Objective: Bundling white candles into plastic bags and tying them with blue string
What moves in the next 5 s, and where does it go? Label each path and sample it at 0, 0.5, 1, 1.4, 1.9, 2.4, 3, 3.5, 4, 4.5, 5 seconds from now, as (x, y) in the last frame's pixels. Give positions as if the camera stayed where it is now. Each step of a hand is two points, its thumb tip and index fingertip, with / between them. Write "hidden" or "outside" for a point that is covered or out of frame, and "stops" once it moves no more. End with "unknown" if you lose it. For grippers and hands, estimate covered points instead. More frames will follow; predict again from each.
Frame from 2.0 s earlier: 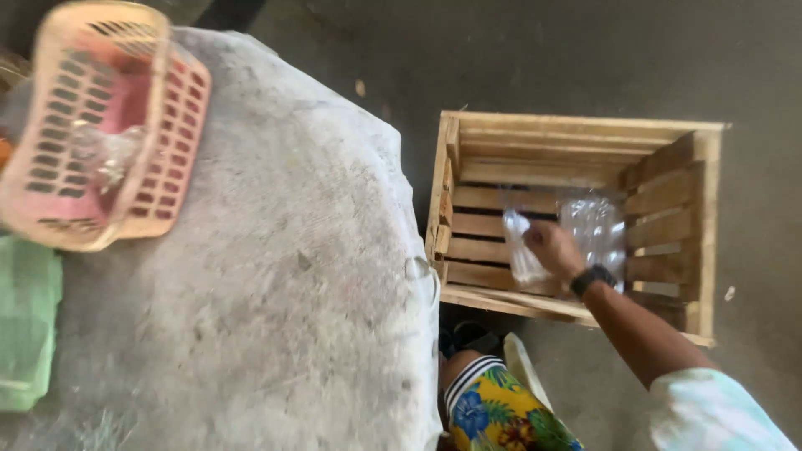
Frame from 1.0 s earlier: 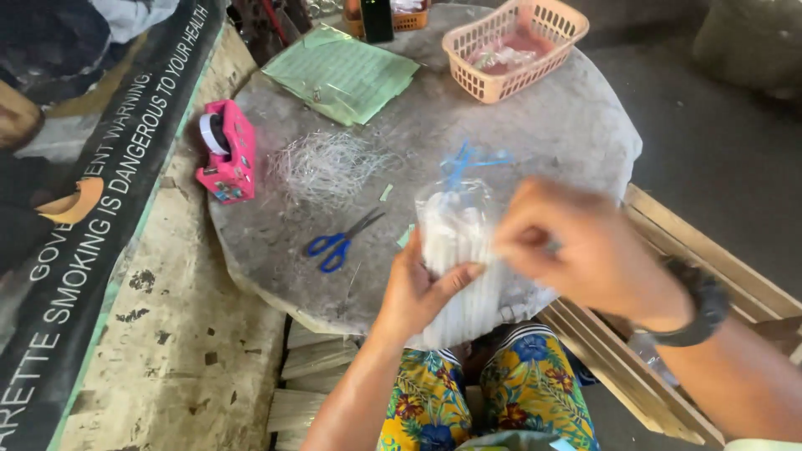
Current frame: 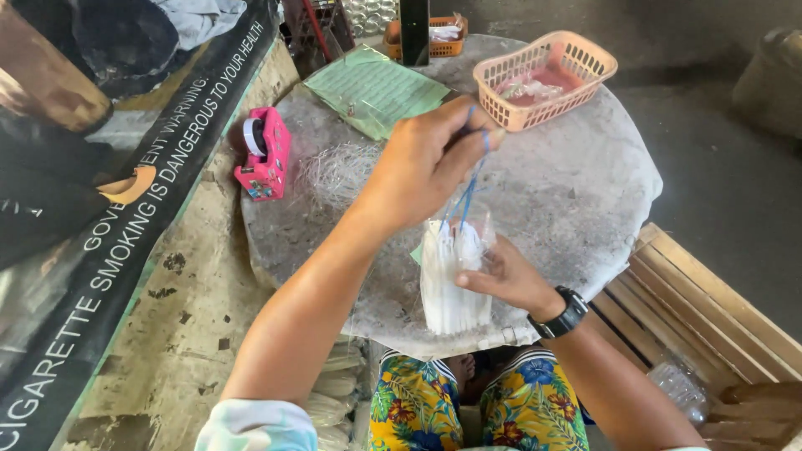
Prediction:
clear bag of white candles with blue string: (454, 276) (570, 241) (539, 262) (511, 258) (498, 253) (500, 257) (503, 264) (500, 263) (492, 265) (494, 260) (491, 268)
small green paper label: hidden hidden hidden (418, 237) (428, 220) (441, 206) (474, 259) (502, 305) (498, 310) (491, 310) (484, 309)
left hand: (485, 136)/(489, 141) (421, 242)/(411, 240) (414, 246)/(414, 245) (404, 234)/(407, 227) (414, 220)/(422, 211) (431, 204)/(434, 208) (517, 205)/(506, 208) (506, 204)/(476, 161) (566, 125)/(559, 127) (516, 142)/(481, 51) (485, 208)/(480, 204)
right hand: (448, 272)/(448, 242) (585, 228)/(616, 267) (549, 241)/(587, 279) (527, 244)/(551, 280) (511, 240)/(513, 252) (515, 245)/(506, 243) (503, 242)/(502, 204) (522, 236)/(506, 217) (511, 217)/(496, 212) (524, 190)/(501, 203) (495, 213)/(500, 199)

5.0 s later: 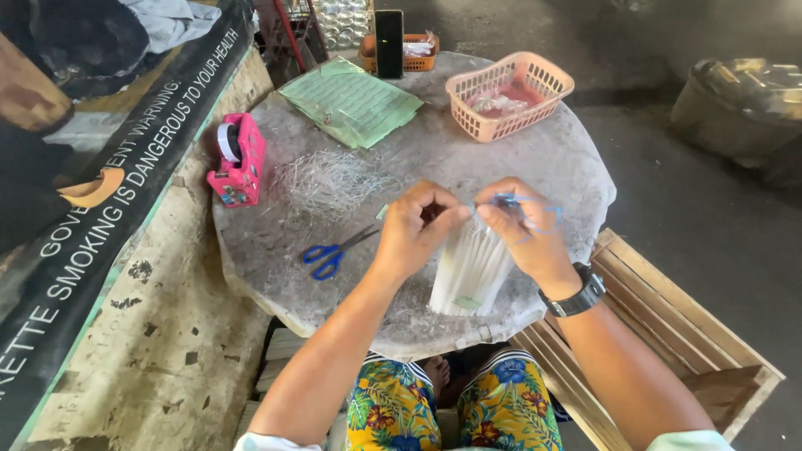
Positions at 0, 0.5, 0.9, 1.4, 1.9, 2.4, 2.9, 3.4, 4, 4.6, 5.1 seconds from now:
small green paper label: (466, 302) (465, 302) (460, 298) (468, 299) (471, 300) hidden hidden hidden hidden (471, 284) (466, 285)
left hand: (465, 208)/(460, 204) (465, 218)/(470, 211) (463, 210)/(468, 211) (493, 226)/(475, 218) (499, 222)/(491, 217) (497, 219)/(495, 211) (477, 214)/(480, 172) (489, 213)/(489, 184) (480, 231)/(492, 194) (498, 203)/(486, 193) (494, 204)/(492, 196)
right hand: (475, 211)/(479, 198) (471, 203)/(473, 197) (485, 211)/(487, 197) (477, 214)/(476, 207) (493, 206)/(494, 188) (483, 266)/(471, 228) (451, 237)/(454, 226) (451, 243)/(453, 232) (450, 244)/(459, 225) (467, 223)/(478, 212) (479, 224)/(487, 230)

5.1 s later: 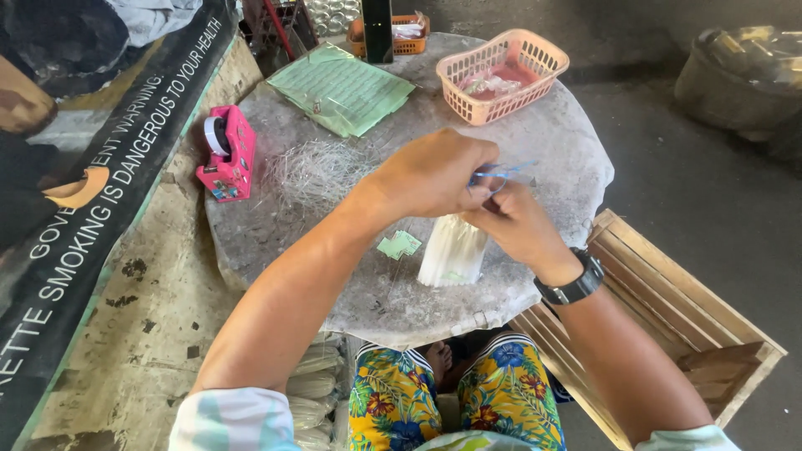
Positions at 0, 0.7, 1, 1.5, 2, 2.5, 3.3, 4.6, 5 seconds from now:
clear bag of white candles with blue string: (456, 244) (454, 248) (458, 246) (456, 253) (450, 254) (455, 258) (466, 248) (234, 290) (510, 297)
thin clear plastic tie strip: hidden hidden hidden hidden (299, 186) (309, 111) hidden hidden hidden
left hand: (480, 192)/(478, 183) (469, 198)/(471, 181) (477, 195)/(469, 180) (298, 194)/(302, 199) (302, 184)/(303, 186) (304, 109)/(301, 111) (471, 178)/(465, 176) (474, 190)/(479, 225) (410, 223)/(410, 218)
right hand: (466, 213)/(475, 219) (468, 209)/(480, 226) (465, 203)/(491, 217) (478, 223)/(471, 220) (477, 243)/(466, 235) (474, 251)/(471, 239) (469, 218)/(469, 213) (356, 163)/(379, 170) (489, 227)/(493, 219)

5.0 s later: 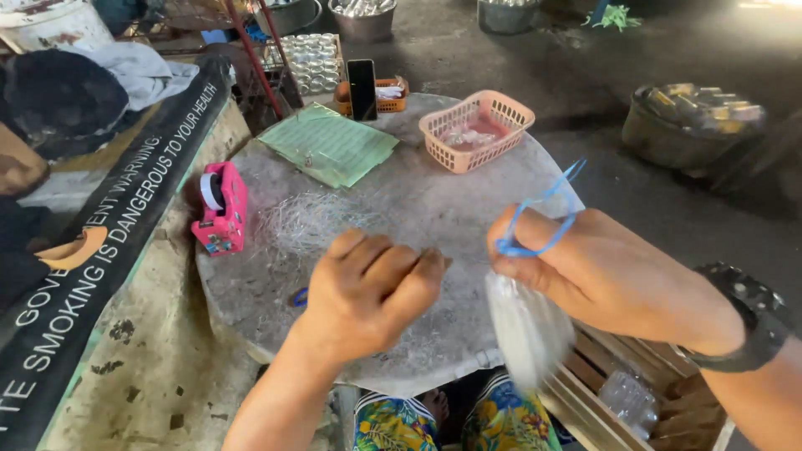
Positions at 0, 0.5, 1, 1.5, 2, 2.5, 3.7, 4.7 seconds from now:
clear bag of white candles with blue string: (526, 323) (437, 294) (456, 311) (464, 304) (470, 312) (475, 285) (464, 274) (466, 280)
left hand: (435, 261)/(433, 256) (420, 245)/(424, 260) (454, 266)/(453, 257) (472, 253)/(465, 264) (484, 280)/(472, 284) (472, 288)/(462, 285) (426, 205)/(429, 200) (481, 224)/(480, 224)
right hand: (501, 261)/(502, 254) (442, 225)/(450, 236) (446, 245)/(436, 263) (461, 238)/(448, 258) (467, 229)/(480, 248) (483, 253)/(469, 227) (467, 233)/(470, 237) (475, 227)/(470, 230)

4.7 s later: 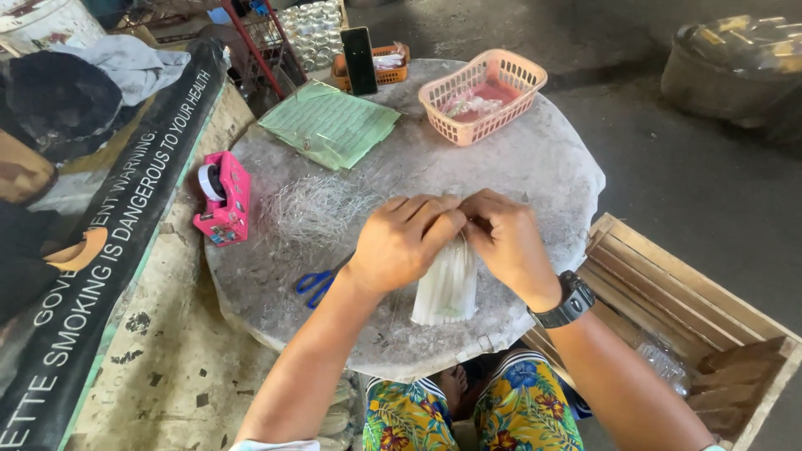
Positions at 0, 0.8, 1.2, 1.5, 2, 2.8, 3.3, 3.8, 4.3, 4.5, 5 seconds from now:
clear bag of white candles with blue string: (447, 277) (445, 278) (445, 279) (445, 281) (446, 281) (445, 290) (438, 292) (438, 294) (441, 292) stops
thin clear plastic tie strip: hidden hidden (453, 226) (457, 230) (464, 237) hidden hidden (454, 253) (459, 237) (461, 230) hidden
left hand: (456, 219)/(458, 218) (450, 217)/(445, 223) (446, 217)/(449, 226) (457, 215)/(458, 225) (457, 225)/(459, 231) (458, 247)/(456, 253) (378, 243)/(374, 241) (448, 242)/(453, 247) (448, 240)/(446, 244) (445, 248)/(444, 249) (448, 229)/(439, 234)
right hand: (461, 217)/(456, 221) (466, 218)/(459, 221) (463, 226)/(463, 224) (459, 231)/(467, 231) (470, 242)/(471, 240) (507, 274)/(485, 269) (464, 278)/(456, 276) (457, 281)/(447, 274) (465, 256)/(454, 260) (462, 236)/(465, 252) (459, 239)/(460, 241)

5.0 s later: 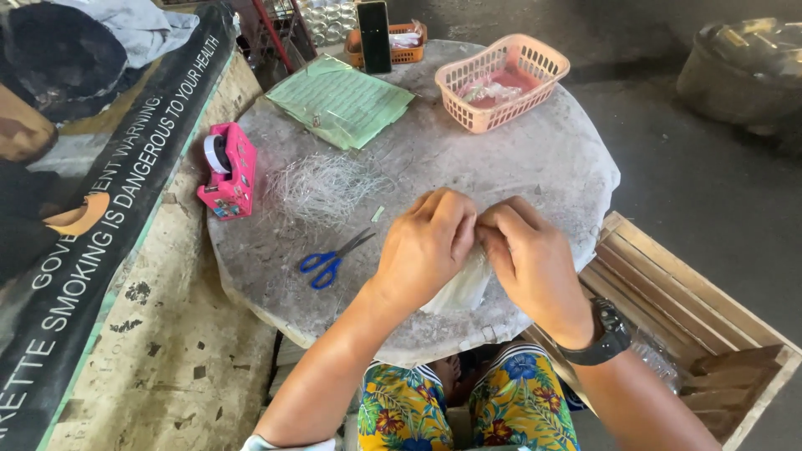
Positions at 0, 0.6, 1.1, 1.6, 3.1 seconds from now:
clear bag of white candles with blue string: (465, 281) (467, 276) (465, 274) (463, 269) (272, 400)
left hand: (471, 216)/(461, 221) (475, 222)/(471, 225) (475, 216)/(479, 227) (460, 218)/(461, 223) (272, 396)/(245, 402)
right hand: (481, 228)/(481, 230) (496, 218)/(490, 225) (497, 221)/(494, 216) (507, 236)/(503, 239) (488, 445)/(493, 418)

